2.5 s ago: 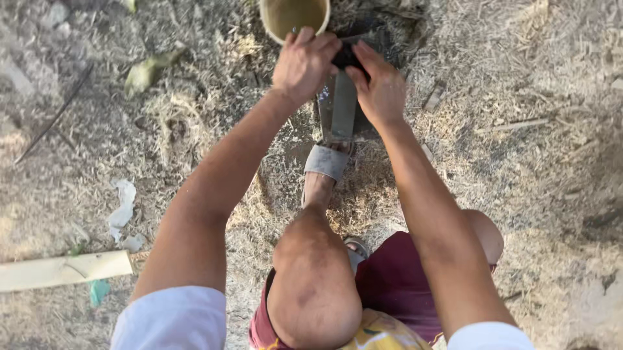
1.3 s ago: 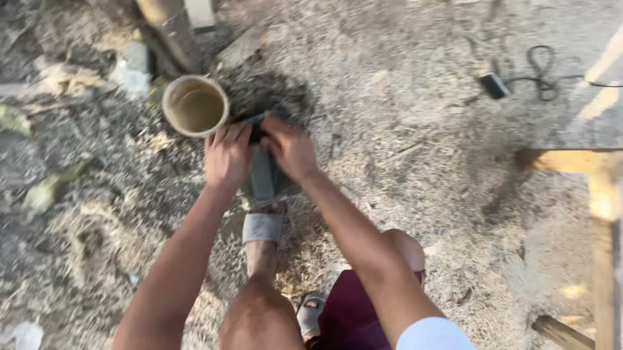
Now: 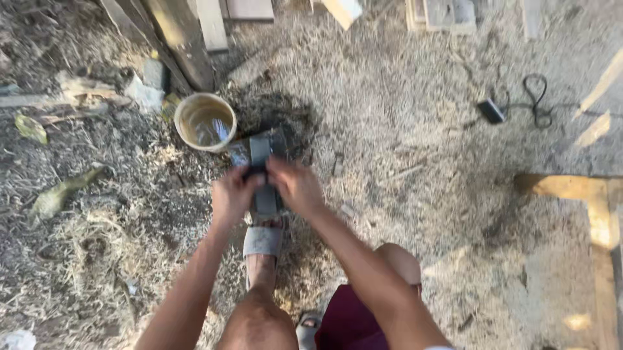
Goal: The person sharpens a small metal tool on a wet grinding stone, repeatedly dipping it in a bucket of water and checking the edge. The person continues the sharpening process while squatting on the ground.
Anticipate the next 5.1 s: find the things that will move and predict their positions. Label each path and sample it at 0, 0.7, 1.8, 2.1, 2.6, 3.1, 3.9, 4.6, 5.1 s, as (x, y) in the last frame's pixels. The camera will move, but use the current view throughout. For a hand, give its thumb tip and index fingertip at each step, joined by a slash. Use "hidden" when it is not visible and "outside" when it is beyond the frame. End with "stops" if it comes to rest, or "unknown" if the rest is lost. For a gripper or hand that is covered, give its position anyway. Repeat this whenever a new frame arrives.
small black metal blade tool: (256, 173) (242, 156) (264, 171) (275, 197) (263, 167) (252, 151) (264, 153) stops
left hand: (258, 177)/(249, 165) (257, 171)/(241, 173) (280, 179)/(272, 170) (283, 183)/(270, 169) (266, 175)/(253, 162) (264, 170)/(254, 159) (271, 173)/(263, 162) stops
right hand: (276, 178)/(271, 167) (260, 175)/(253, 168) unknown

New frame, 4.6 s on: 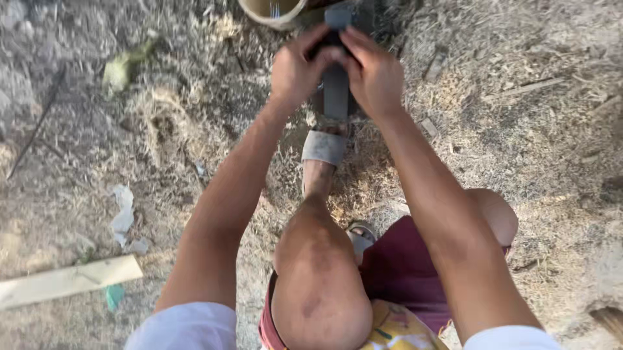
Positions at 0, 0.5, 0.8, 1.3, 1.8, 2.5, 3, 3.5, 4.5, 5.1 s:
small black metal blade tool: (332, 41) (337, 38) (334, 34) (348, 39) (342, 37) (341, 85) (336, 120) (334, 64) outside outside
left hand: (335, 67)/(325, 44) (335, 70)/(327, 49) (340, 66)/(336, 51) (351, 57)/(343, 31) (337, 58)/(341, 22) (325, 94)/(335, 73) (335, 111)/(336, 87) (326, 82)/(327, 68) (305, 3)/outside (296, 4)/outside
right hand: (351, 75)/(348, 54) (355, 78)/(351, 53) (355, 72)/(353, 50) (364, 63)/(359, 45) (362, 54)/(364, 35) (349, 85)/(348, 69) (342, 106)/(341, 88) (345, 78)/(340, 61) (385, 16)/outside (401, 95)/(402, 85)

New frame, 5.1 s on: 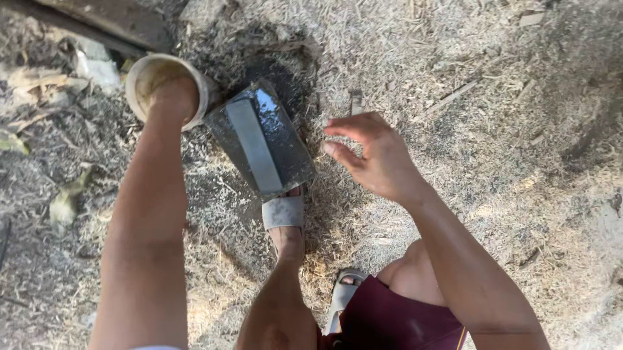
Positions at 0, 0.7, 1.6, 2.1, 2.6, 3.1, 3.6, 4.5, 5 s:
small black metal blade tool: (228, 77) (266, 114) (259, 119) (261, 120) (261, 117) (249, 121) (250, 121) (246, 132) (245, 117)
left hand: (219, 74)/(211, 66) (260, 124)/(250, 106) (251, 135)/(239, 124) (257, 121)/(250, 110) (248, 117)/(248, 109) (222, 109)/(242, 117) (215, 116)/(238, 113) (211, 119)/(237, 125) (233, 124)/(240, 117)
right hand: (328, 148)/(328, 135) (282, 122)/(278, 106) (274, 95)/(271, 113) (276, 93)/(273, 111) (276, 101)/(273, 103) (260, 134)/(259, 108) (261, 134)/(259, 113) (254, 142)/(250, 118) (260, 131)/(260, 116)

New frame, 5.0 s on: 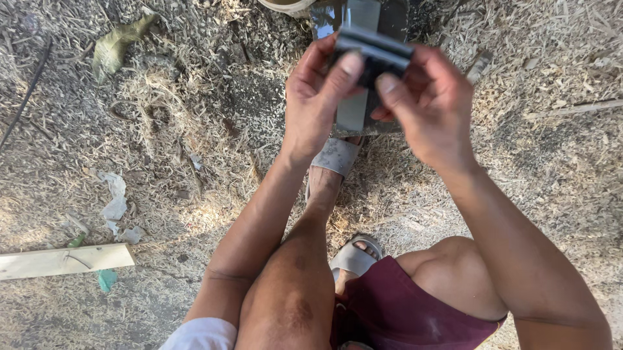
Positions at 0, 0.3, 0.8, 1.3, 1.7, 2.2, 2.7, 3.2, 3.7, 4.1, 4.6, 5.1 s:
small black metal blade tool: (373, 56) (357, 36) (345, 110) (346, 134) (338, 123) (336, 62) (341, 37) (349, 65) (328, 169) (342, 138) (344, 69) (350, 34)
left hand: (360, 65)/(363, 52) (351, 77)/(343, 48) (344, 127)/(342, 87) (345, 124)/(341, 87) (343, 94)/(342, 66) (340, 80)/(337, 51) (339, 82)/(335, 59) (356, 76)/(351, 49) (348, 118)/(343, 91) (350, 122)/(345, 90) (351, 88)/(347, 60) (352, 76)/(351, 45)
right hand: (385, 83)/(389, 59) (407, 72)/(404, 56) (366, 81)/(362, 84) (339, 77)/(351, 97) (342, 47)/(343, 63) (337, 20)/(341, 53) (346, 10)/(344, 41) (353, 19)/(359, 54) (341, 70)/(343, 84) (359, 54)/(359, 81) (358, 28)/(358, 57) (357, 5)/(361, 49)

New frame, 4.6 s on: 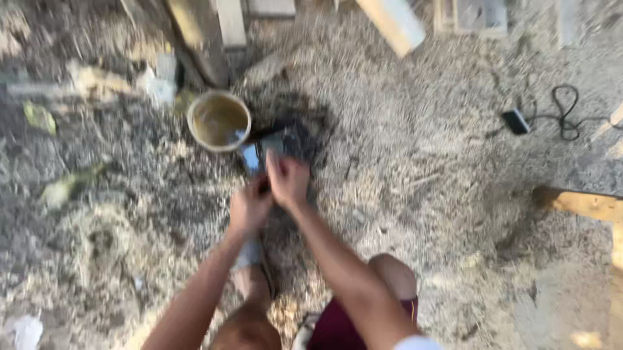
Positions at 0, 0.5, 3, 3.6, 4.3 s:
small black metal blade tool: (269, 185) (269, 165) hidden hidden (264, 170)

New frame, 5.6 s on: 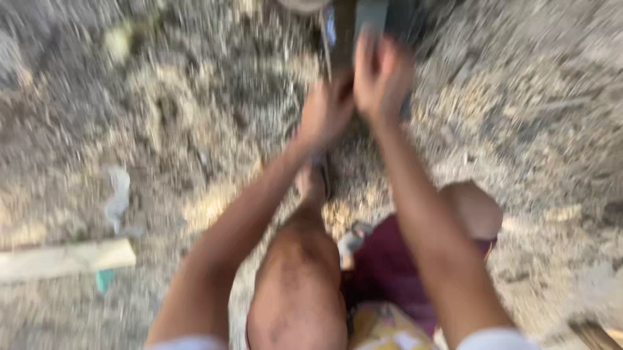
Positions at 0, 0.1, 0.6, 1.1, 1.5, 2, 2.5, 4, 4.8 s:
small black metal blade tool: (350, 89) (348, 127) (351, 78) (348, 57) (351, 62) (369, 106) (362, 94) (368, 62) (362, 104)
left hand: (356, 82)/(358, 67) (352, 106)/(354, 87) (358, 82)/(356, 63) (339, 85)/(343, 60) (338, 84)/(336, 76) (350, 111)/(352, 99) (359, 88)/(363, 64) (359, 81)/(352, 51) (362, 88)/(361, 77)
right hand: (361, 54)/(364, 81) (361, 57)/(364, 86) (358, 55)/(362, 79) (351, 26)/(359, 47) (355, 28)/(367, 56) (373, 50)/(382, 71) (362, 24)/(377, 55) (355, 91)/(396, 52) (363, 94)/(375, 71)

